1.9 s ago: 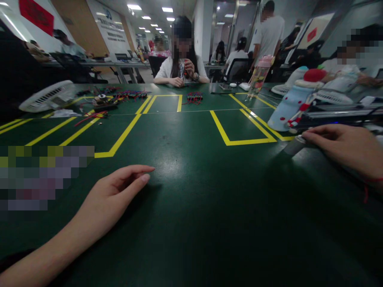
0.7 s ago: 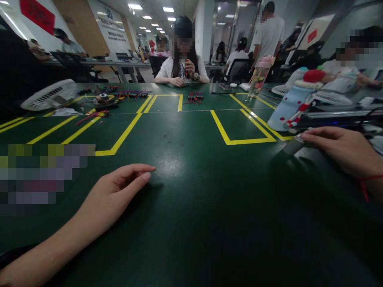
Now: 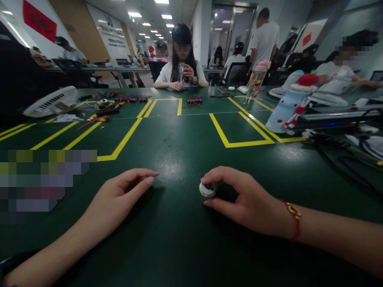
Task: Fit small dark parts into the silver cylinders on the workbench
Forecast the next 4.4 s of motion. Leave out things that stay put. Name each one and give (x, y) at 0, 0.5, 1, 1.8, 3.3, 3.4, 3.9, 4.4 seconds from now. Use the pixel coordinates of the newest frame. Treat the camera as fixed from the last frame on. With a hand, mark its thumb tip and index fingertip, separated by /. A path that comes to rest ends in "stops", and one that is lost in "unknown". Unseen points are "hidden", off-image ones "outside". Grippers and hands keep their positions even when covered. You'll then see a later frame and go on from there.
silver metal cylinder: (208, 190) (210, 187) (221, 180) (296, 149) (296, 149) (296, 149) (294, 150) (212, 190)
left hand: (155, 176)/(157, 174) (208, 180)/(212, 180) (194, 192)/(197, 182) (154, 182)/(157, 185) (154, 207)/(169, 193) (154, 206)/(169, 193) (154, 205)/(170, 193) (163, 199)/(170, 188)
right hand: (212, 204)/(206, 184) (212, 201)/(209, 178) (224, 187)/(222, 169) (204, 204)/(199, 192) (303, 141)/(308, 141) (304, 141)/(307, 141) (296, 148)/(301, 142) (221, 200)/(213, 182)

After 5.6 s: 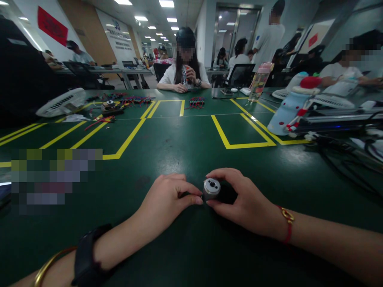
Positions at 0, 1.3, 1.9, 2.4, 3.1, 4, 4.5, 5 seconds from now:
silver metal cylinder: (211, 189) hidden (298, 150) (298, 150) (219, 183) (209, 187) (218, 183) (296, 147)
left hand: (201, 198)/(203, 197) (151, 177)/(152, 181) (145, 173)/(150, 187) (148, 174)/(152, 188) (157, 179)/(154, 194) (205, 175)/(208, 179) (201, 194)/(202, 190) (150, 170)/(153, 179)
right hand: (213, 203)/(208, 180) (255, 152)/(252, 149) (307, 141)/(313, 141) (305, 142)/(310, 142) (227, 188)/(223, 171) (211, 201)/(209, 175) (220, 188)/(219, 173) (286, 147)/(297, 138)

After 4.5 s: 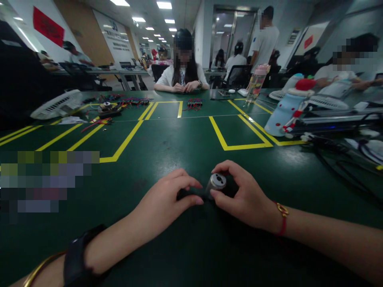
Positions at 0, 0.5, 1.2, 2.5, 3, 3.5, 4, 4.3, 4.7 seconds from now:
silver metal cylinder: (216, 185) (293, 148) hidden (289, 150) (288, 151) (251, 157) (206, 194) (209, 193) (211, 191)
left hand: (199, 197)/(200, 193) (147, 173)/(151, 182) (152, 176)/(154, 185) (151, 177)/(153, 187) (151, 178)/(153, 187) (153, 177)/(154, 186) (170, 180)/(171, 179) (211, 185)/(213, 185) (198, 201)/(204, 198)
right hand: (218, 190)/(216, 175) (283, 148)/(293, 139) (263, 147)/(264, 146) (293, 140)/(303, 140) (290, 145)/(300, 139) (253, 163)/(252, 147) (211, 207)/(205, 179) (210, 208)/(206, 183) (212, 202)/(209, 183)

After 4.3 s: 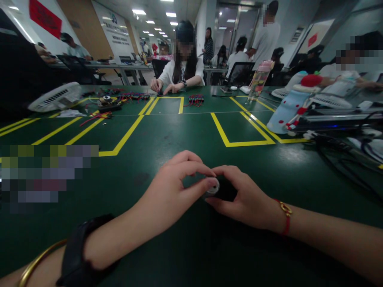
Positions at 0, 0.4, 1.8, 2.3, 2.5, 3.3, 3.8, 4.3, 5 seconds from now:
silver metal cylinder: (211, 187) (214, 185) (295, 148) (295, 148) (295, 148) (295, 148) (295, 148) (295, 148) (268, 151)
left hand: (213, 178)/(216, 179) (199, 195)/(205, 192) (145, 169)/(147, 169) (145, 172)/(147, 172) (145, 174)/(147, 173) (145, 175)/(147, 175) stops
right hand: (212, 202)/(207, 177) (214, 196)/(211, 178) (245, 150)/(243, 148) (316, 132)/(315, 126) (303, 140)/(308, 136) (302, 141)/(297, 138) (305, 143)/(305, 138) (307, 139)/(304, 138) (268, 159)/(272, 140)

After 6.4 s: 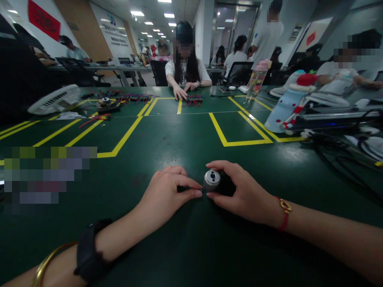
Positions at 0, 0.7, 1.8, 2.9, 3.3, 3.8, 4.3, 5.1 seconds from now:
silver metal cylinder: (211, 181) (291, 146) (291, 146) (291, 146) (291, 146) (291, 147) (208, 178) (205, 183)
small dark ring-shaped part: (203, 191) (201, 191) hidden hidden hidden hidden hidden (203, 169)
left hand: (201, 194)/(203, 190) (140, 172)/(141, 176) (139, 174)/(141, 178) (140, 175)/(142, 179) (140, 175)/(142, 180) (141, 176)/(142, 180) (143, 176)/(144, 182) (199, 169)/(201, 170)
right hand: (212, 196)/(207, 172) (276, 148)/(292, 130) (294, 142)/(297, 136) (299, 137)/(302, 135) (299, 139)/(303, 138) (293, 149)/(299, 138) (213, 189)/(210, 173) (205, 198)/(202, 170)

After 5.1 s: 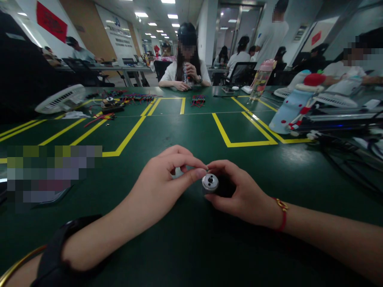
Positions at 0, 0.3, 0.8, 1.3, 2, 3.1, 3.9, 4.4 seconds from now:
silver metal cylinder: (209, 184) (213, 184) (296, 143) (300, 147) (300, 147) (300, 147) (298, 149) (239, 166)
small dark ring-shaped part: (208, 170) (205, 194) (202, 194) (202, 194) hidden hidden hidden hidden
left hand: (204, 170)/(206, 172) (201, 193)/(203, 194) (142, 174)/(144, 172) (138, 170)/(141, 173) (142, 173)/(143, 177) (140, 176)/(141, 180) (141, 177)/(143, 181) (146, 177)/(146, 181)
right hand: (209, 200)/(206, 171) (212, 197)/(208, 178) (287, 146)/(297, 136) (223, 189)/(218, 162) (324, 128)/(322, 123) (308, 141)/(310, 140) (302, 149)/(308, 138) (247, 176)/(246, 159)

